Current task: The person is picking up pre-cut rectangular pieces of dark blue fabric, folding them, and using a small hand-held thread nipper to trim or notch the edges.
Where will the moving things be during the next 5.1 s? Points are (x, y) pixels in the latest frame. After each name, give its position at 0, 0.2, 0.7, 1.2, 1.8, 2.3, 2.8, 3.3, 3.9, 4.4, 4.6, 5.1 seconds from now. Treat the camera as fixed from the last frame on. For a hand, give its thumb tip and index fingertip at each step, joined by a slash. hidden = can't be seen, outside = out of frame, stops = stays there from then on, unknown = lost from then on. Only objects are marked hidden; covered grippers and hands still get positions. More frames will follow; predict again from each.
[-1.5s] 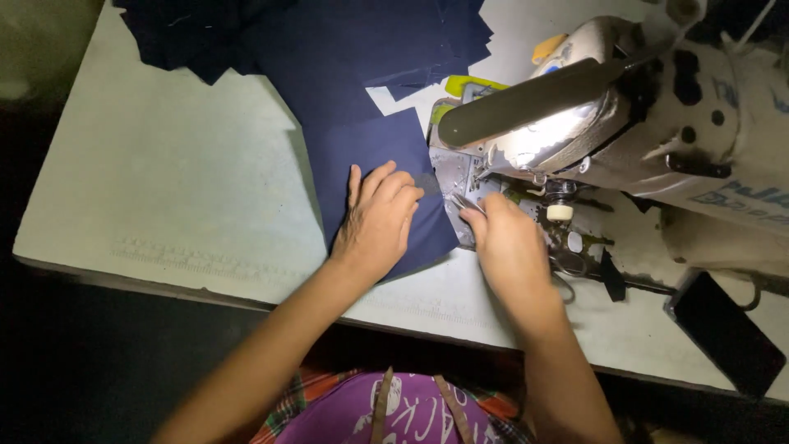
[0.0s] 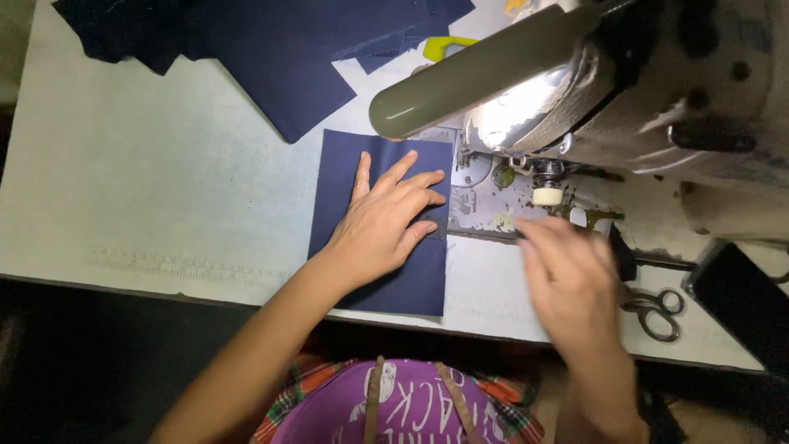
metal scissors: (624, 294) (624, 294) (533, 258) (532, 243) (525, 239) (519, 243) (545, 239) (540, 228) (545, 226) (542, 220) stops
left hand: (433, 224)/(439, 204) (428, 216)/(440, 204) (436, 229)/(428, 226) (436, 228)/(427, 224) (435, 227)/(427, 225) (437, 228)/(432, 223) (436, 229)/(433, 220) (437, 228)/(435, 222) (437, 228)/(438, 218) (435, 231)/(437, 225) stops
right hand: (525, 252)/(517, 227) (582, 277)/(593, 247) (487, 244)/(485, 237) (467, 234)/(476, 229) (464, 230)/(472, 225) (451, 229)/(466, 230) (481, 223)/(488, 225) (467, 223)/(476, 220) (473, 223)/(481, 216) (469, 224)/(476, 219) stops

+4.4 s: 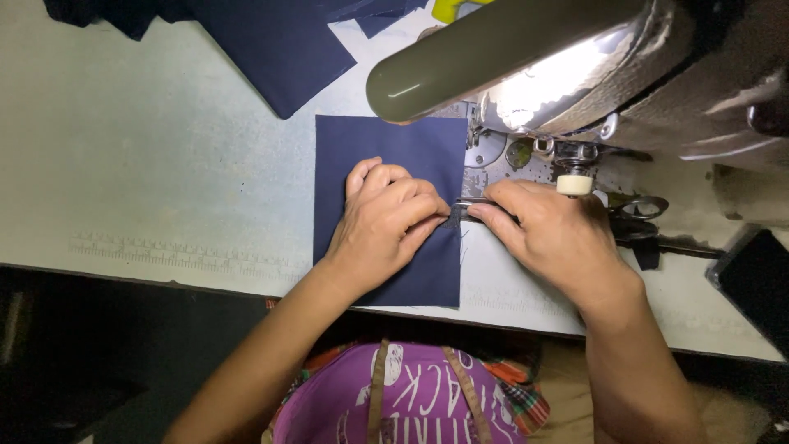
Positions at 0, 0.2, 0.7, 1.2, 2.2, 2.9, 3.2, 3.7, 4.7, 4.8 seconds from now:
dark blue rectangular fabric piece with small tab: (388, 211) (389, 210) (388, 210) (390, 210) (409, 218) (439, 217) (440, 240) (438, 252) stops
metal scissors: (561, 212) (558, 211) (560, 208) (559, 208) (575, 224) (580, 229) (610, 244) (571, 251) stops
left hand: (440, 220)/(442, 214) (440, 218)/(444, 213) (440, 217)/(443, 215) (440, 218)/(442, 215) (468, 239)/(465, 234) (434, 200)/(456, 190) (460, 253)/(471, 214) (462, 252)/(476, 216) unknown
right hand: (478, 213)/(485, 207) (474, 211)/(482, 207) (477, 212)/(482, 208) (476, 204)/(483, 198) (468, 204)/(469, 219) (534, 209)/(542, 179) (549, 211)/(552, 207) (499, 223)/(518, 217) stops

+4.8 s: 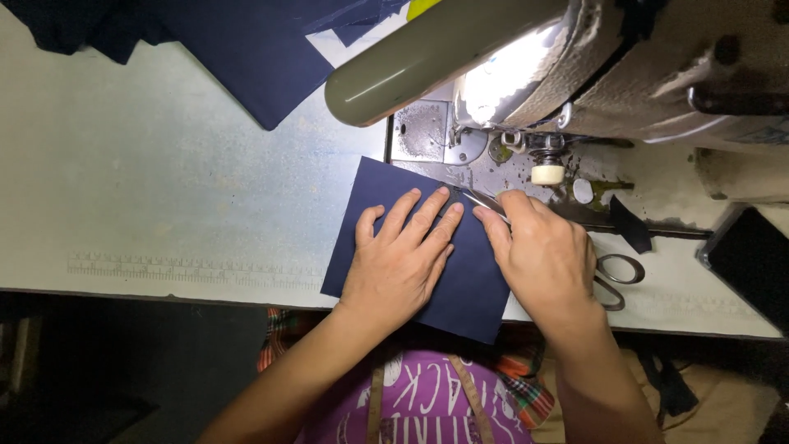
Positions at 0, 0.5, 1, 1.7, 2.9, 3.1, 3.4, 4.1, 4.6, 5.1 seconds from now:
dark blue rectangular fabric piece with small tab: (424, 248) (424, 248) (423, 247) (424, 250) (410, 252) (410, 253) (410, 254) (404, 252) stops
metal scissors: (551, 238) (549, 239) (548, 238) (564, 242) (563, 219) (563, 219) (563, 216) (549, 261) (549, 261) (544, 257)
left hand: (449, 244)/(461, 207) (449, 244)/(462, 208) (449, 243)/(462, 207) (450, 248)/(464, 214) (439, 211)/(440, 215) (440, 212)/(439, 215) (446, 234)/(446, 232) (442, 228)/(445, 223) (439, 227)/(442, 222) (436, 227)/(438, 222)
right hand: (482, 215)/(501, 207) (480, 215)/(501, 209) (477, 211)/(499, 210) (500, 201)/(514, 209) (459, 223)/(458, 219) (463, 226)/(461, 216) (522, 182)/(552, 162) (477, 236)/(491, 234) (477, 237)/(493, 234) (473, 230)/(488, 233)

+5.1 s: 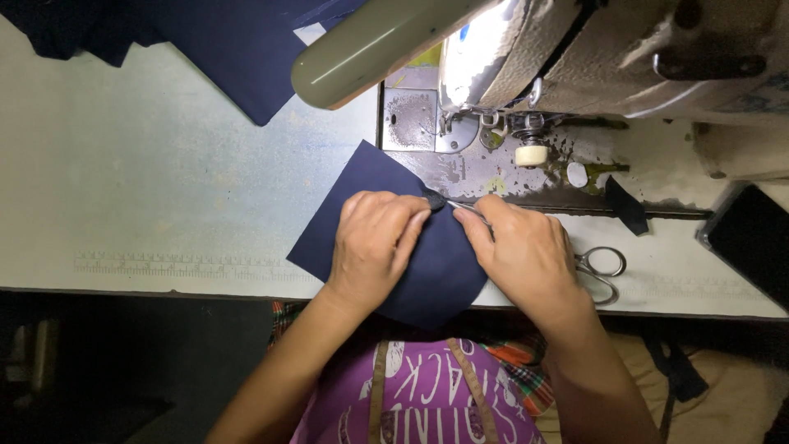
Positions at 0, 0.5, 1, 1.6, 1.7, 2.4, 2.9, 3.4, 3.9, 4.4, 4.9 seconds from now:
dark blue rectangular fabric piece with small tab: (394, 238) (374, 214) (376, 218) (389, 246) (393, 249) (390, 244) (390, 243) (390, 242) (391, 245) (395, 243) (385, 245)
metal scissors: (535, 241) (575, 213) (571, 229) (571, 229) (569, 226) (518, 242) (517, 243) (512, 243) (516, 245) (564, 211) (564, 221)
left hand: (425, 214)/(427, 209) (431, 207)/(428, 193) (433, 198)/(433, 192) (425, 203)/(428, 200) (426, 206)/(428, 203) (425, 206)/(425, 200) (426, 206)/(425, 203) (426, 205)/(422, 206) (427, 208)/(421, 213) (434, 220)/(433, 195) (383, 209)/(400, 181)
right hand: (464, 217)/(480, 219) (540, 170)/(551, 160) (440, 211)/(440, 210) (509, 200)/(546, 161) (521, 194)/(545, 162) (454, 216)/(465, 212) (451, 219)/(465, 214) (449, 217)/(463, 217) (450, 225)/(466, 231) (524, 164)/(535, 166) (415, 237)/(414, 210)

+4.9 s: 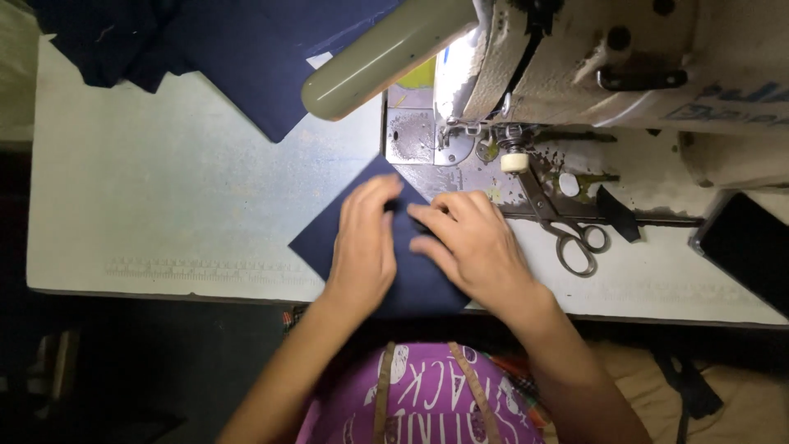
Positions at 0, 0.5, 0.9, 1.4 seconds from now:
dark blue rectangular fabric piece with small tab: (388, 247) (374, 268) (398, 251) (383, 193)
left hand: (386, 213)/(402, 188) (425, 223)/(420, 199) (394, 124)/(402, 102) (417, 274)/(412, 249)
right hand: (416, 239)/(415, 215) (445, 239)/(439, 222) (406, 217)/(408, 204) (455, 204)/(419, 201)

